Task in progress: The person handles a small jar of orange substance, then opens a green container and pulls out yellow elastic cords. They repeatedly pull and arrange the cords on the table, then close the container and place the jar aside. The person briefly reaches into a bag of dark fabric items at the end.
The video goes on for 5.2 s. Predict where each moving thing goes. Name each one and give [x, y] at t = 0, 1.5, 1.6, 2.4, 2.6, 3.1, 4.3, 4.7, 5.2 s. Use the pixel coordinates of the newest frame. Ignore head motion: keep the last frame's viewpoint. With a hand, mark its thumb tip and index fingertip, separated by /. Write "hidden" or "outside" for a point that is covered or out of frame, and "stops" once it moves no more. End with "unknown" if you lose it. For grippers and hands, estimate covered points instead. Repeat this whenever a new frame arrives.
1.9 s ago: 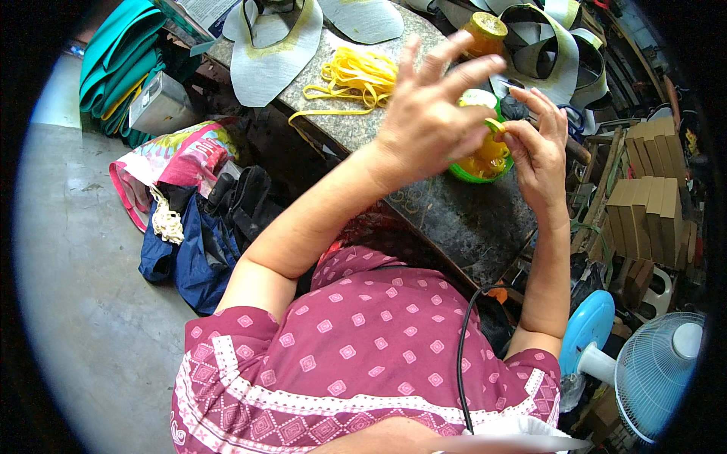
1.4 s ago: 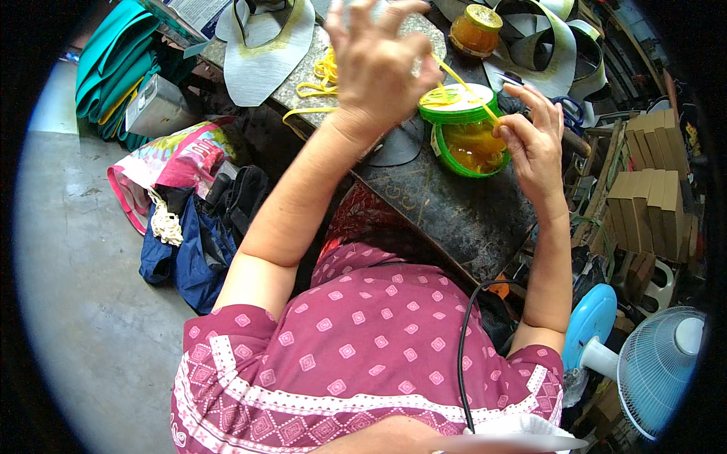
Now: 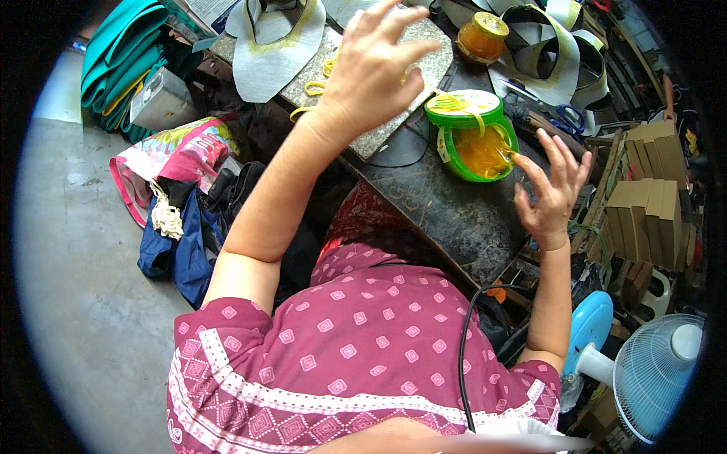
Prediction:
green plastic tub: [478, 151] [485, 166] [485, 165] [484, 163] [481, 157] [466, 150] [465, 163] [467, 161] [477, 118]
white and green tub lid: [463, 106] [484, 146] [483, 145] [485, 145] [484, 139] [475, 134] [475, 158] [477, 156] [487, 113]
yellow elastic cord bundle: [327, 75] [364, 76] stops
left hand: [421, 69]/[431, 53] [453, 181]/[481, 164] [453, 181]/[481, 165] [450, 181]/[475, 159] [447, 181]/[471, 150] [445, 173]/[420, 117] [458, 162]/[414, 106] [458, 161]/[411, 99] [457, 151]/[429, 94]
right hand: [521, 182]/[519, 160] [521, 144]/[528, 115] [521, 145]/[531, 114] [520, 147]/[541, 112] [541, 145]/[535, 110] [514, 147]/[521, 108] [472, 109]/[469, 75] [512, 127]/[518, 86] [481, 156]/[498, 70]

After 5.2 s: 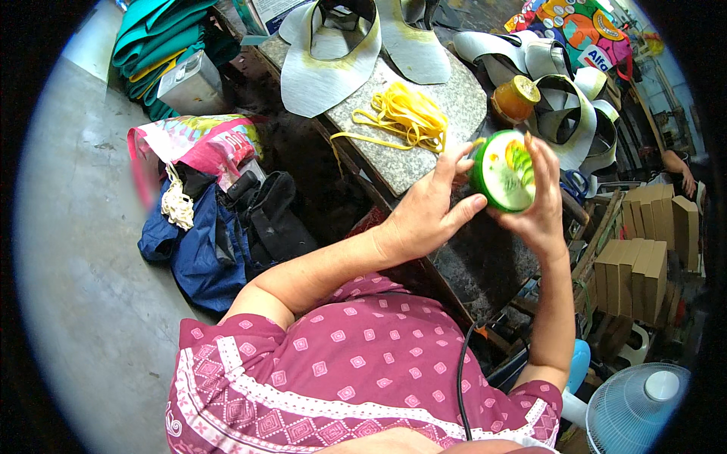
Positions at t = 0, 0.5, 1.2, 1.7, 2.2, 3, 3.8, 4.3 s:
green plastic tub: [500, 174] [457, 93] [463, 93] stops
white and green tub lid: [509, 171] [467, 82] [474, 79] stops
small jar of orange glue: [515, 99] [515, 99] [511, 91] [513, 97] [513, 97] [513, 179] [507, 184] [503, 182]
left hand: [480, 201]/[464, 145] [465, 200]/[469, 151] [459, 206]/[475, 176] [456, 206]/[472, 179] [455, 207]/[472, 183] [495, 210]/[498, 139] [506, 220]/[506, 165] [502, 211]/[505, 161]
right hand: [494, 207]/[527, 136] [454, 109]/[478, 66] [511, 99]/[520, 73] [517, 98]/[527, 86] [507, 97]/[527, 83] [507, 186]/[529, 162] [527, 163]/[511, 160] [506, 197]/[526, 172]

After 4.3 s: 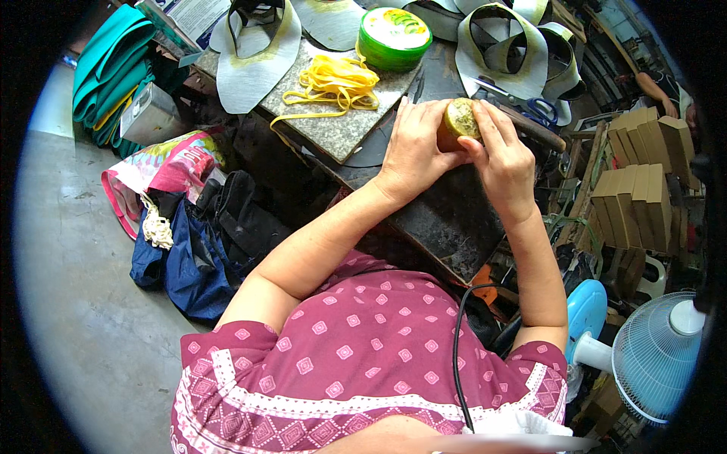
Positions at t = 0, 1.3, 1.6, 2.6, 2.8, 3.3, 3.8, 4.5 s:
small jar of orange glue: [459, 125] [467, 123] [466, 120] [470, 117] [467, 115] [457, 111] [464, 107] [445, 107]
left hand: [465, 155]/[451, 101] [455, 153]/[445, 109] [452, 150]/[443, 136] [454, 154]/[446, 102] [455, 151]/[445, 107] [456, 132]/[444, 72] [434, 123]/[428, 61] [326, 179]/[320, 174]
right hand: [462, 137]/[475, 105] [486, 145]/[499, 112] [471, 139]/[483, 123] [492, 115]/[484, 109] [507, 102]/[498, 89] [469, 101]/[472, 74] [493, 88]/[509, 59] [509, 139]/[529, 107]

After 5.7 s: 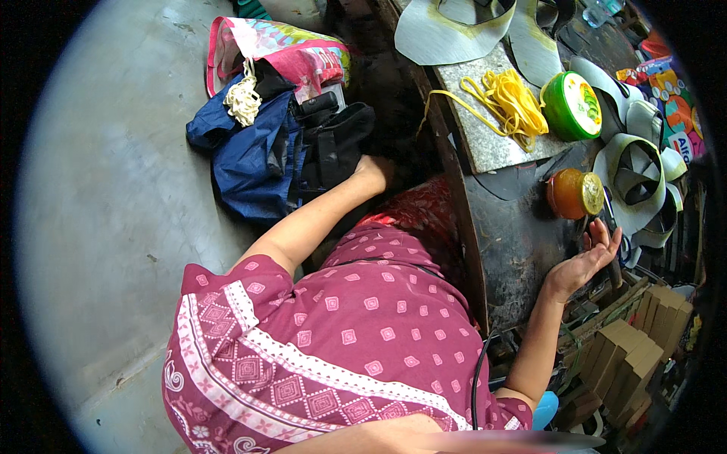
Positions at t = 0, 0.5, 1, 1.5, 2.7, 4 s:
left hand: [387, 176]/[384, 173] [387, 174]/[387, 169] [416, 172]/[416, 170] [441, 187]/[433, 184] [457, 147]/[449, 141] [396, 141]/[396, 149]
right hand: [605, 246]/[617, 227] [607, 249]/[619, 227] [611, 246]/[619, 225] [616, 248]/[621, 230] [618, 254]/[621, 233] [608, 243]/[626, 230]

